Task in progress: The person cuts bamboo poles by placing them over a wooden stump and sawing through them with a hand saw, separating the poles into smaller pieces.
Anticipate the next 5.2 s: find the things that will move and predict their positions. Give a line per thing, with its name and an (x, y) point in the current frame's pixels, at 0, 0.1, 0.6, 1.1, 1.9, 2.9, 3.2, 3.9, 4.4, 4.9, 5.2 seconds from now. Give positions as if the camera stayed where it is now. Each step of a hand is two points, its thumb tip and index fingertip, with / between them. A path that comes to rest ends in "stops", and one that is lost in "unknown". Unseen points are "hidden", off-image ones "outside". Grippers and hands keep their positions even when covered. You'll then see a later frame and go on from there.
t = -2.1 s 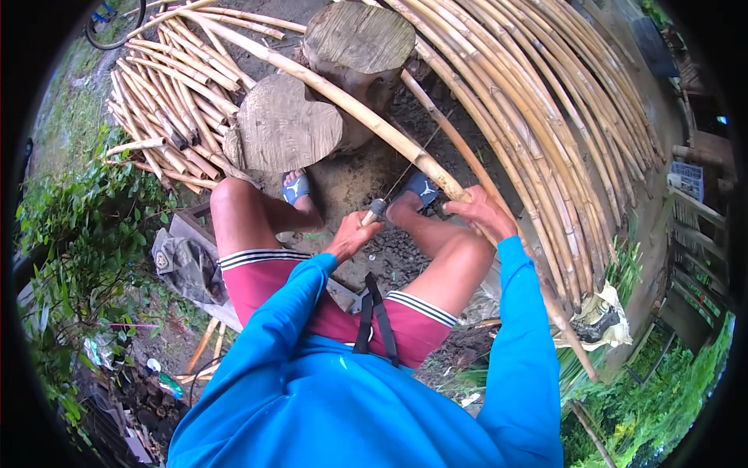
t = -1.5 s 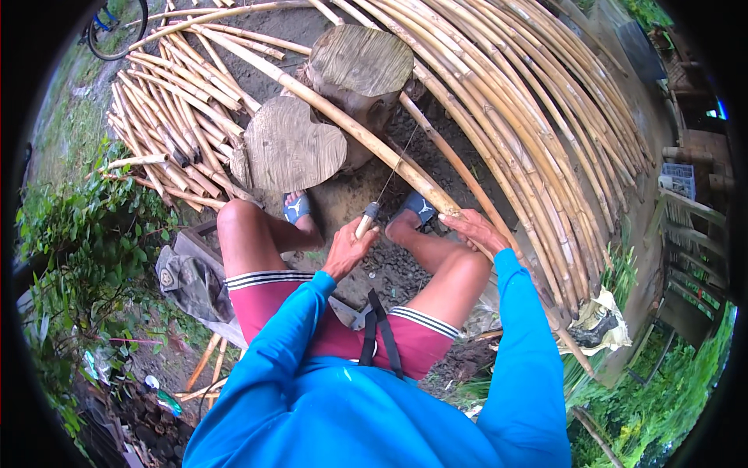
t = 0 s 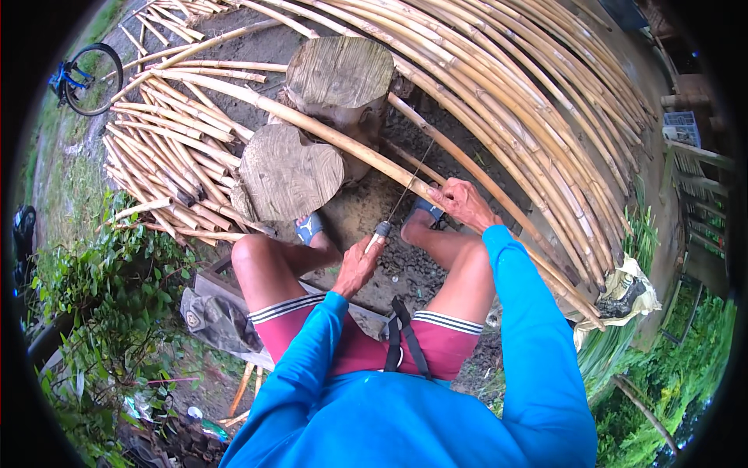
hand saw with wooden handle: (388, 222) (390, 223) (388, 225) (387, 223) (390, 219) (375, 238) (386, 219) (391, 208) (380, 232) (368, 237) (378, 210)
left hand: (379, 238)/(375, 253) (382, 240)/(377, 256) (382, 240)/(377, 258) (380, 242)/(374, 257) (384, 242)/(376, 245) (372, 264)/(362, 271) (379, 248)/(368, 249) (383, 239)/(373, 241) (374, 259)/(366, 260) (363, 266)/(355, 267) (371, 244)/(358, 249)
right hand: (430, 194)/(446, 201) (429, 194)/(446, 202) (425, 190)/(436, 216) (424, 188)/(440, 204) (416, 182)/(439, 207) (412, 185)/(434, 206) (413, 184)/(434, 201) (411, 182)/(432, 204) (415, 186)/(435, 199) (418, 202)/(430, 198) (415, 202)/(428, 198)

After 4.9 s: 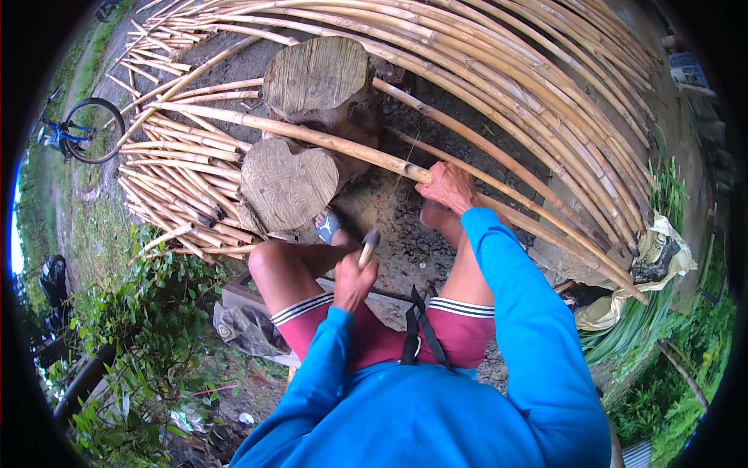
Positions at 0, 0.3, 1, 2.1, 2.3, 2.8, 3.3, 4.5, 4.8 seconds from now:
hand saw with wooden handle: (376, 230) (383, 202) (392, 192) (377, 237) (389, 193) (377, 240) (394, 181) (380, 233) (388, 213)
left hand: (374, 260)/(368, 262) (380, 237)/(370, 243) (383, 228)/(374, 232) (375, 264)/(369, 262) (382, 231)/(372, 238) (376, 269)/(371, 271) (392, 216)/(380, 224) (373, 262)/(367, 261) (381, 251)/(373, 253)

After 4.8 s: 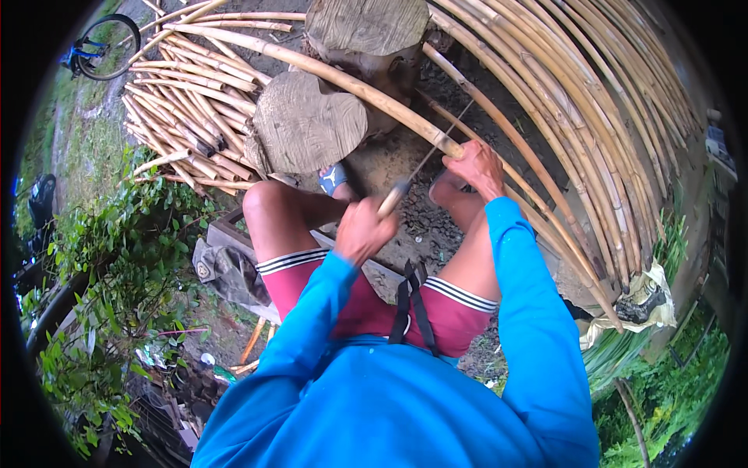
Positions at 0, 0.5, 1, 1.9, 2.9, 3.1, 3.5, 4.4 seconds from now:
hand saw with wooden handle: (408, 180) (415, 167) (420, 155) (402, 169) (394, 197) (403, 173) (411, 153) (406, 192)
long bamboo pole: (397, 111) (396, 114) (396, 110) (393, 111) (408, 117) (400, 115) (393, 110) (506, 184)
left hand: (392, 217)/(382, 218) (403, 202)/(393, 203) (408, 188)/(395, 192) (387, 204)/(377, 206) (383, 227)/(375, 227) (384, 203)/(373, 204) (393, 190)/(382, 195) (398, 219)/(391, 219)

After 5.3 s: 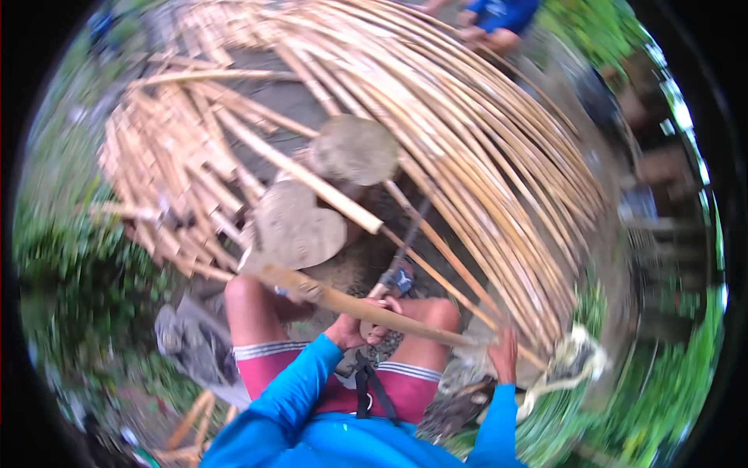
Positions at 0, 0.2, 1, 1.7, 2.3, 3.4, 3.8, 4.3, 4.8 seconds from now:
hand saw with wooden handle: (397, 260) (389, 265) (222, 287) (202, 293) (176, 287) (176, 295) (187, 288) (178, 295) (167, 300)
long bamboo pole: (368, 312) (365, 305) (280, 159) (283, 176) (294, 172) (308, 183) (291, 175) (297, 178) (326, 183)
left hand: (381, 302)/(397, 310) (377, 305)/(389, 316) (241, 296)/(245, 293) (221, 305)/(234, 302) (203, 309)/(214, 304) (196, 323)/(213, 328) (202, 322)/(220, 320) (198, 330)/(207, 325) (192, 334)/(200, 332)
right hand: (488, 346)/(498, 329) (481, 361)/(494, 342) (367, 231)/(379, 236) (267, 182)/(284, 169) (347, 213)/(358, 197) (347, 220)/(360, 214) (344, 219)/(346, 212) (332, 222)/(349, 209) (358, 230)/(373, 212)

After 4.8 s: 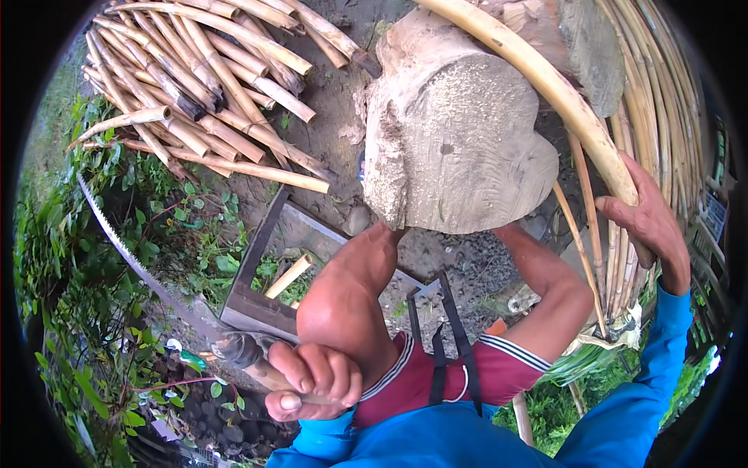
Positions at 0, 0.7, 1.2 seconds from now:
hand saw with wooden handle: (210, 331) (270, 236) (405, 159)
long bamboo pole: (538, 70) (482, 45) (379, 63)
left hand: (292, 402)/(300, 381) (335, 343)/(355, 314) (456, 248)/(466, 241)
right hand: (601, 208)/(601, 162) (638, 320)/(610, 271) (518, 357)/(534, 311)

